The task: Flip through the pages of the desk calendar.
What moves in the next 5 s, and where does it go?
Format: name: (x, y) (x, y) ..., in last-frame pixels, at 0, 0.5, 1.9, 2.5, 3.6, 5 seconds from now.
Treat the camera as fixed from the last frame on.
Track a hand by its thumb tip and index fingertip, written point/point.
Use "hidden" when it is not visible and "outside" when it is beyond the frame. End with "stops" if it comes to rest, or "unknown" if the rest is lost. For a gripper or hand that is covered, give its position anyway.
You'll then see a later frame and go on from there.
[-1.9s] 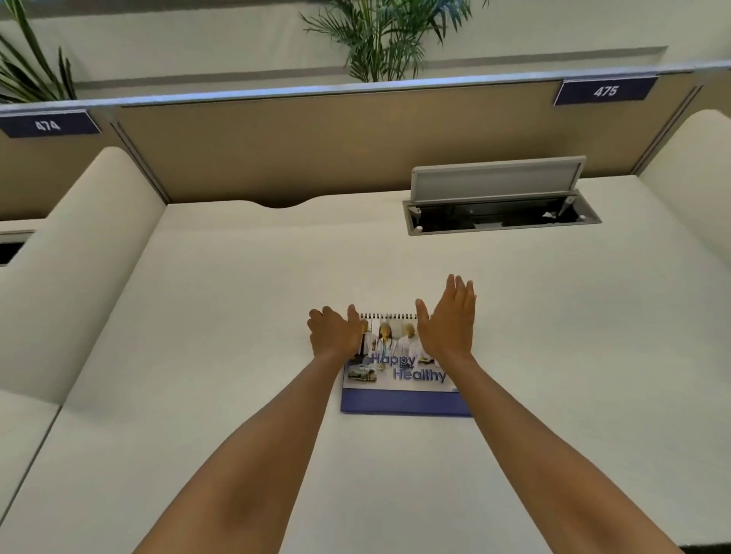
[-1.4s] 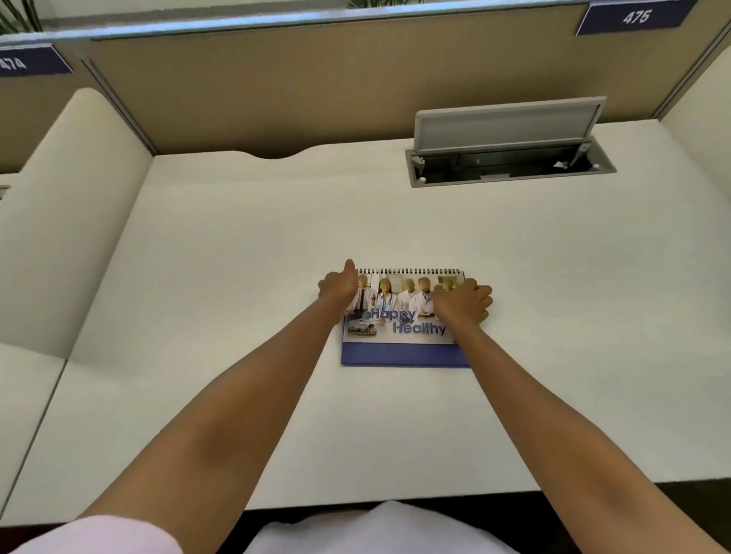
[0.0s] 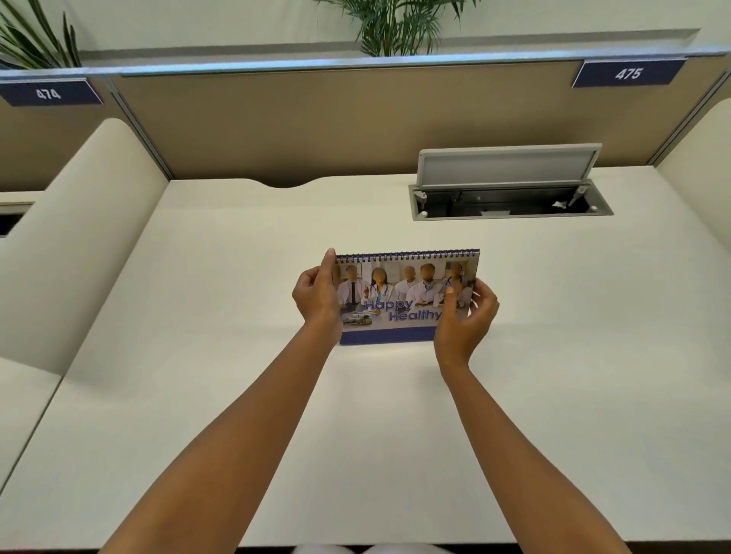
left hand: (331, 253)/(334, 276) (332, 245)/(347, 262) (337, 248)/(350, 254) (332, 257)/(349, 255) (337, 249)/(337, 260) (329, 246)/(340, 258)
right hand: (453, 288)/(474, 283) (443, 301)/(473, 281) (492, 301)/(456, 303) (502, 216)/(456, 223) (465, 306)/(471, 302) (519, 219)/(479, 217)

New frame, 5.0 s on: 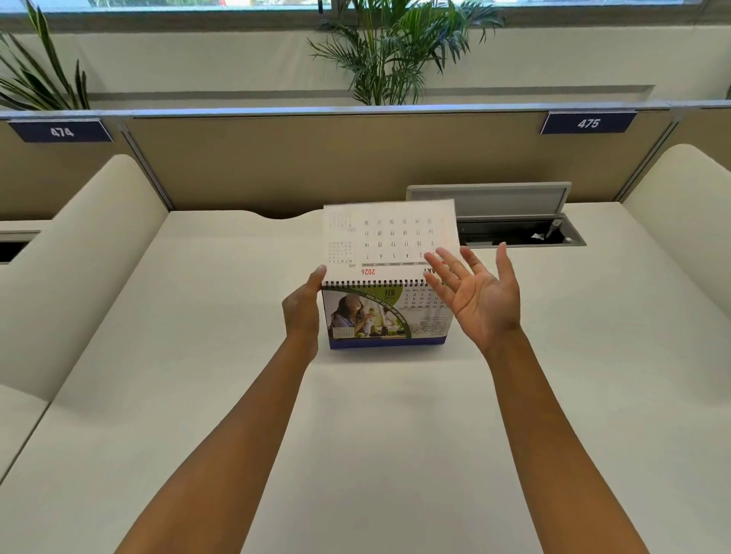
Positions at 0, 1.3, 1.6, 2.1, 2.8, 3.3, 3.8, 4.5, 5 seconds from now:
spiral-bound desk calendar: (387, 306) (392, 312) (392, 313) (396, 319) (389, 305) (391, 312) stops
left hand: (322, 270)/(332, 282) (326, 267)/(315, 283) (327, 268)/(316, 285) (331, 271)/(319, 274) (324, 272)/(330, 280) (335, 275)/(328, 287) (333, 270)/(332, 282) stops
right hand: (494, 246)/(460, 244) (453, 325)/(458, 324) (458, 326)/(458, 324) (467, 312)/(440, 307) (492, 258)/(436, 257) (450, 313)/(459, 307) (438, 331)/(454, 318) (450, 330)/(454, 330) (448, 325)/(449, 327)

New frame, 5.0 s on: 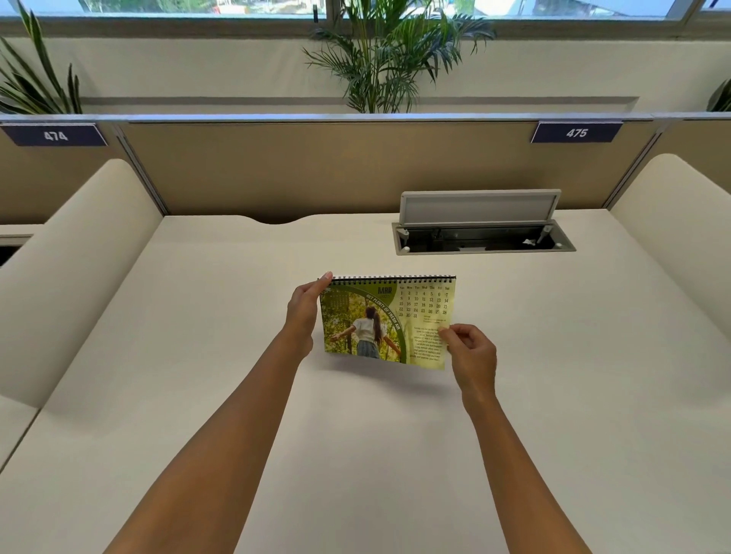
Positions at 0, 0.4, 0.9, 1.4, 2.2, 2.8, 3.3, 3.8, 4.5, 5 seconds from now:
spiral-bound desk calendar: (386, 318) (389, 314) (382, 305) (387, 312) (387, 316) (386, 315) (388, 308) (384, 302) (388, 311) (388, 311)
left hand: (330, 270)/(329, 284) (324, 268)/(333, 272) (313, 275)/(329, 278) (326, 275)/(326, 283) (326, 272)/(311, 283) (327, 272)/(315, 280) (314, 271)/(330, 273) (324, 282)/(334, 285) (330, 273)/(319, 285) (329, 273)/(320, 285)
right hand: (443, 329)/(444, 330) (462, 298)/(441, 297) (493, 251)/(439, 250) (439, 317)/(449, 314) (446, 335)/(448, 333) (438, 322)/(441, 328) (481, 271)/(436, 288) (484, 239)/(440, 249) (436, 327)/(449, 312) (440, 325)/(453, 315)

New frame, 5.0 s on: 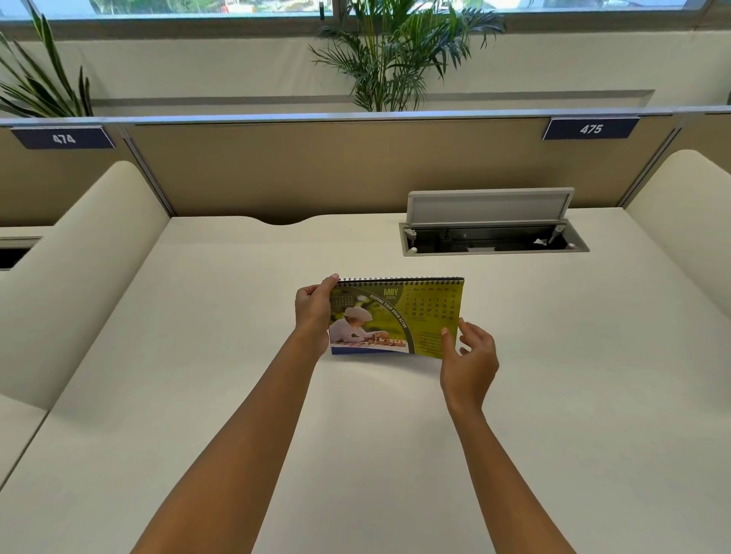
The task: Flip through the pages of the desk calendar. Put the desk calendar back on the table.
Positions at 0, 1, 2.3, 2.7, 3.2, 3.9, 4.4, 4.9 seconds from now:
spiral-bound desk calendar: (394, 315) (394, 314) (392, 317) (393, 316) (392, 319) (334, 313) (241, 297) (193, 293)
left hand: (334, 276)/(325, 288) (335, 273)/(343, 279) (332, 275)/(322, 286) (332, 270)/(328, 293) (331, 274)/(333, 297) (244, 273)/(272, 287) (142, 271)/(177, 268) (92, 275)/(126, 270)
right hand: (448, 330)/(462, 320) (458, 298)/(456, 303) (462, 279)/(467, 283) (464, 286)/(462, 286) (462, 294)/(461, 292) (393, 293)/(399, 278) (284, 292)/(304, 264) (229, 308)/(254, 263)

